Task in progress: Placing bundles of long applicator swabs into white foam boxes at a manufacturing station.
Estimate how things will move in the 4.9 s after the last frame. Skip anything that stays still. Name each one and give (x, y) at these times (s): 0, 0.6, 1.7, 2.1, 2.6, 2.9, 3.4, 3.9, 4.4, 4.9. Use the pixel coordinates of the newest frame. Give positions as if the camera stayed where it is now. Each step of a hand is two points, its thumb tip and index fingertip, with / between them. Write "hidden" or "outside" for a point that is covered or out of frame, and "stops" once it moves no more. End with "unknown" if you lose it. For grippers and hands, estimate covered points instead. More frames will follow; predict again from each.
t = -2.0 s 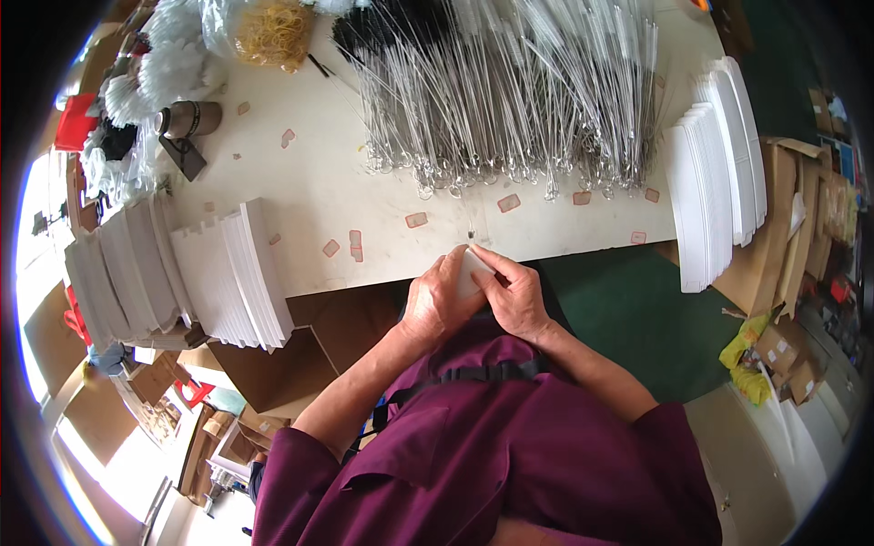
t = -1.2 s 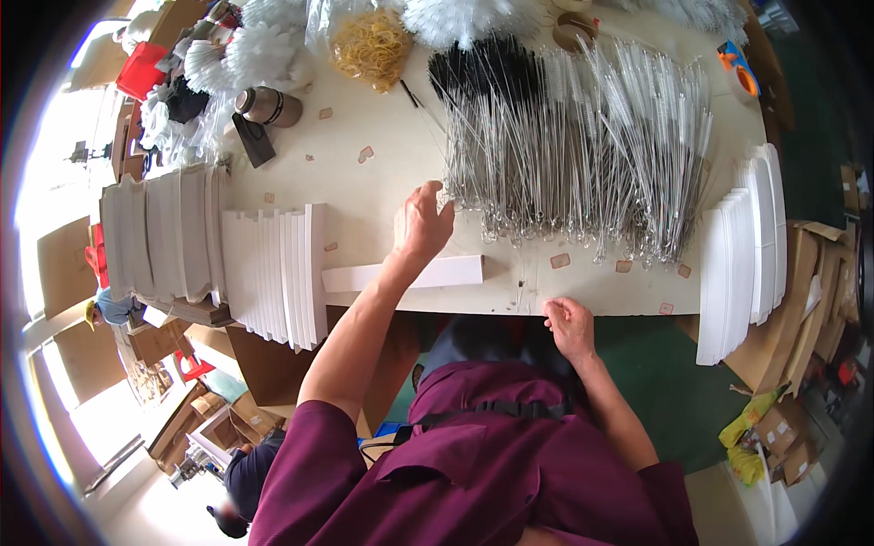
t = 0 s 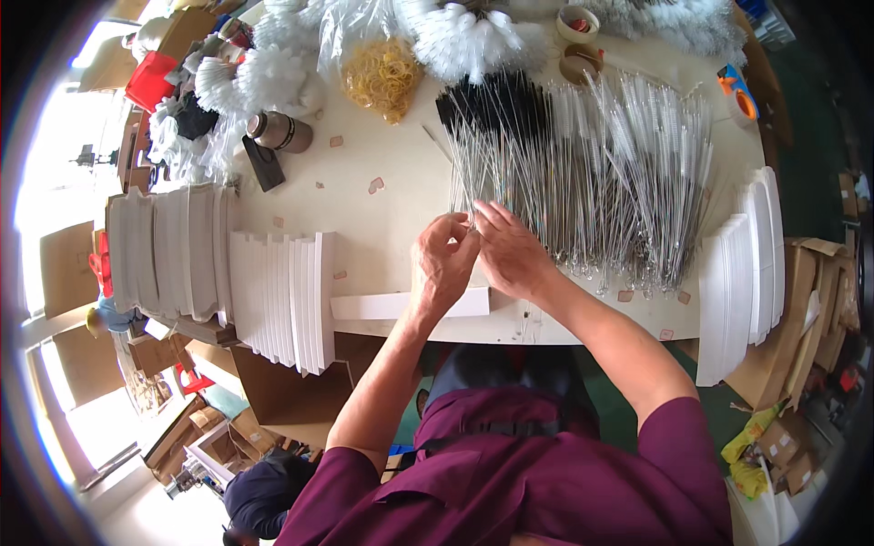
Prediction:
black-bristled wire brush set: (467, 164) (463, 179) (642, 241) (675, 287) (625, 248) (609, 220) (619, 235) (570, 287) (561, 300) (574, 310)
white-bristled wire brush set: hidden hidden hidden (604, 228) (613, 238) (622, 229) (605, 318) (563, 304) (555, 302) (569, 309)
left hand: (477, 233)/(467, 237) (459, 251)/(458, 258) (555, 325)/(557, 331) (581, 296)/(581, 283) (593, 311)/(595, 305) (592, 293)/(599, 285) (580, 291)/(580, 294) (519, 245)/(519, 247) (499, 229)/(498, 228) (473, 323)/(467, 277)
right hand: (481, 246)/(473, 224) (468, 213)/(454, 176) (637, 241)/(617, 231) (671, 287)/(656, 283) (625, 247)/(608, 255) (608, 221)/(592, 229) (619, 236)/(600, 248) (573, 300)/(552, 316) (567, 314)/(551, 329) (576, 319)/(564, 332)

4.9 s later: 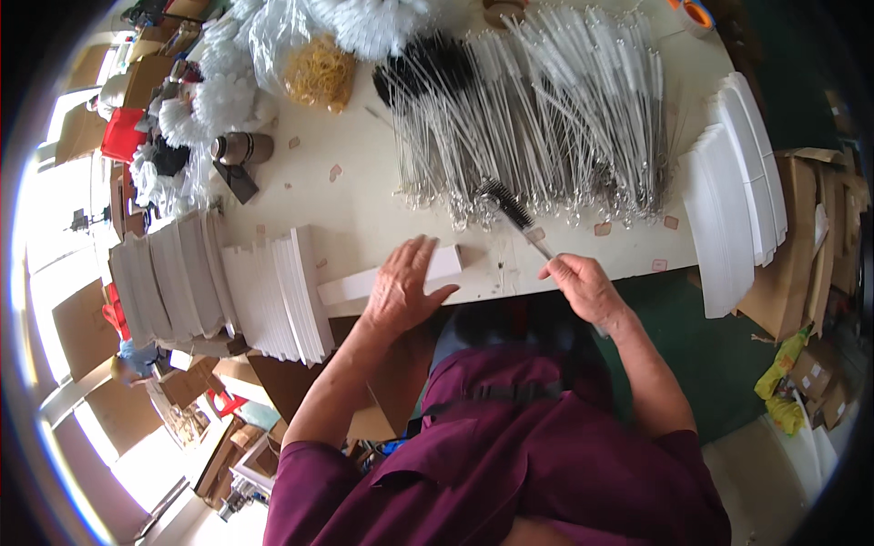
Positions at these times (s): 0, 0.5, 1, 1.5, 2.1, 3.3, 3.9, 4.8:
long white cardboard box: (382, 278) (402, 275) (353, 216) (358, 211) (383, 216) (435, 236) (424, 284) (446, 286)
black-bristled wire brush set: (545, 253) (553, 261) (522, 283) (516, 288) (511, 291) hidden (517, 252) (523, 257)
white-bristled wire brush set: (542, 253) (550, 261) (518, 285) (513, 290) (507, 293) hidden (517, 255) (522, 259)
left hand: (449, 283)/(432, 239) (401, 294)/(394, 266) (336, 183)/(349, 174) (327, 177)/(340, 168) (363, 183)/(378, 176) (475, 300)/(465, 290) (469, 290)/(465, 264) (494, 287)/(482, 264)
right hand: (551, 262)/(544, 278) (559, 268)/(555, 286) (536, 298)/(538, 310) (536, 303)/(539, 317) (526, 296)/(534, 309) (498, 269)/(528, 261) (535, 227)/(562, 224) (534, 258)/(536, 248)

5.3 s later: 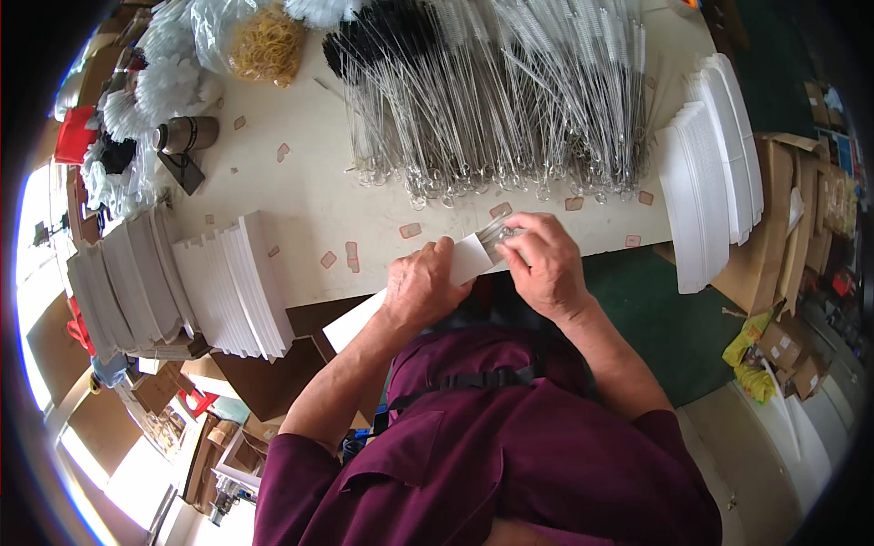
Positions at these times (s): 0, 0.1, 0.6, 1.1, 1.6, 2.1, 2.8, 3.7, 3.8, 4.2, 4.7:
long white cardboard box: (410, 289) (408, 290) (409, 295) (415, 295) (466, 280) (471, 289) (474, 291) (472, 295) (469, 293) (456, 294) (354, 307)
left hand: (466, 278)/(446, 255) (466, 279)/(445, 257) (468, 280)/(449, 260) (475, 283)/(449, 252) (489, 299)/(469, 239) (499, 307)/(481, 253) (492, 299)/(472, 264) (486, 301)/(467, 269) (484, 299)/(467, 264) (473, 299)/(457, 264) (372, 293)/(361, 291)
right hand: (509, 242)/(515, 239) (502, 253)/(507, 247) (497, 249)/(509, 226) (485, 273)/(487, 244) (500, 266)/(497, 243) (501, 274)/(497, 264) (488, 277)/(490, 271) (485, 280)/(489, 279) (479, 287)/(482, 261) (464, 296)/(464, 262) (476, 265)/(473, 251)

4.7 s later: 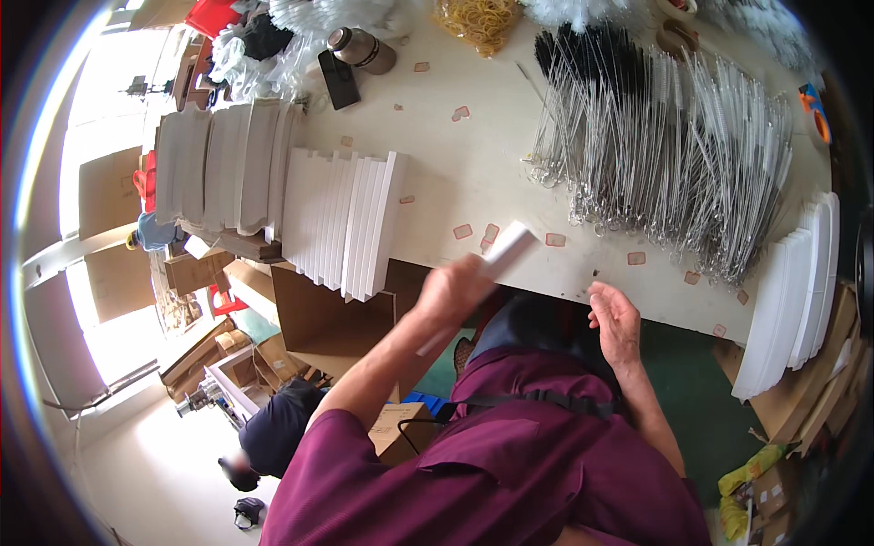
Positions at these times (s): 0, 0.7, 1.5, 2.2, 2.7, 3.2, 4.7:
long white cardboard box: (471, 284) (403, 227) stops
long white cardboard box: (759, 321) (759, 321) (759, 312) (767, 280) (640, 284) (618, 283) (585, 270)
left hand: (487, 279)/(476, 273) (448, 234)/(448, 208) (547, 278)/(553, 255) (613, 302)/(628, 272) (623, 303)/(656, 269) (619, 312)/(658, 267) (598, 294)/(623, 256)
right hand: (596, 295)/(594, 282) (725, 340)/(753, 331) (738, 357)/(765, 347) (745, 348)/(780, 334) (653, 330)/(677, 289) (671, 301)/(672, 293) (657, 300)/(647, 297)

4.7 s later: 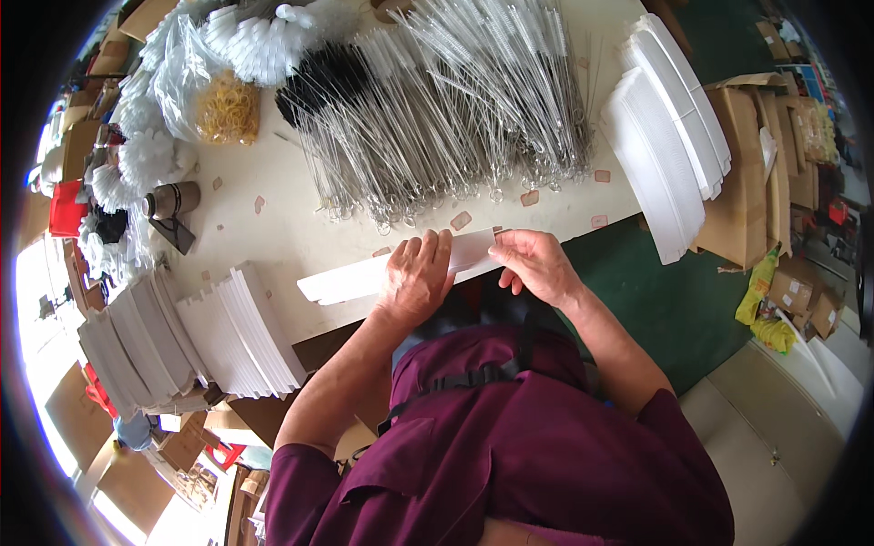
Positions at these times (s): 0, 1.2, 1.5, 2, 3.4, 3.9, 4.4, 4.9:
long white cardboard box: (410, 269) (436, 282) (451, 283) (459, 308) (466, 306) (462, 295) (452, 296) (428, 309)
left hand: (448, 275)/(443, 231) (449, 303)/(441, 264) (453, 308)/(443, 269) (451, 322)/(444, 314) (456, 309)/(443, 316) (421, 312)/(414, 318) (430, 304)/(421, 277) (438, 309)/(435, 322)
right hand: (493, 248)/(491, 247) (487, 288)/(484, 252) (478, 299)/(477, 260) (484, 310)/(489, 298) (452, 278)/(473, 286) (501, 239)/(524, 252) (485, 242)/(510, 251) (518, 194)/(548, 212)

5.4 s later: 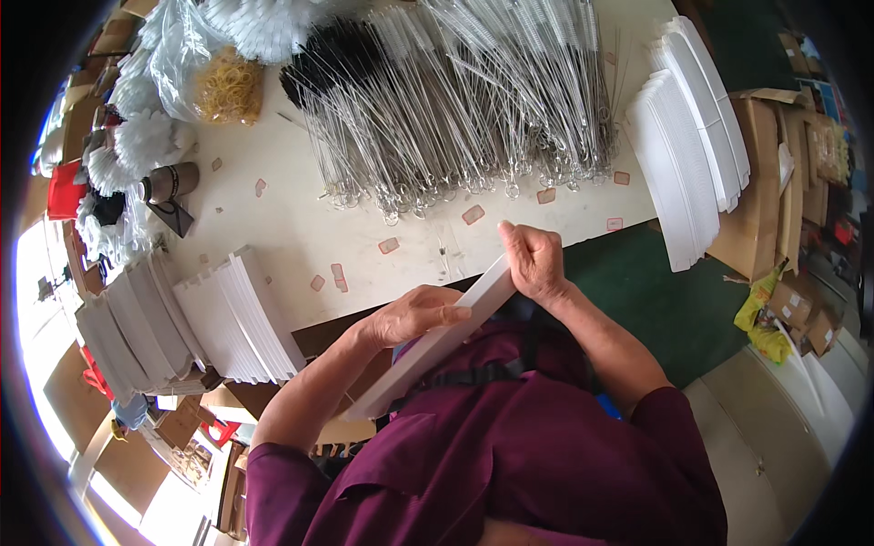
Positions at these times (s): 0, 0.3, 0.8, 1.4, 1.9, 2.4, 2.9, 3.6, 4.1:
long white cardboard box: (437, 341) (440, 335) (441, 302) (442, 316) (457, 291) (467, 293) (466, 297) (454, 290) (383, 309)
left hand: (468, 313)/(476, 321) (480, 298)/(491, 299) (473, 301)/(454, 244) (479, 303)/(471, 265) (481, 292)/(455, 256) (484, 297)/(459, 274) (485, 301)/(462, 273) (475, 297)/(450, 269) (425, 300)/(411, 265)
right hand: (505, 221)/(522, 251) (497, 224)/(510, 242) (484, 271)/(485, 262) (477, 288)/(478, 279) (477, 280)/(477, 267) (478, 273)/(483, 275) (478, 275)/(485, 279) (457, 305)/(456, 263) (488, 247)/(494, 227)

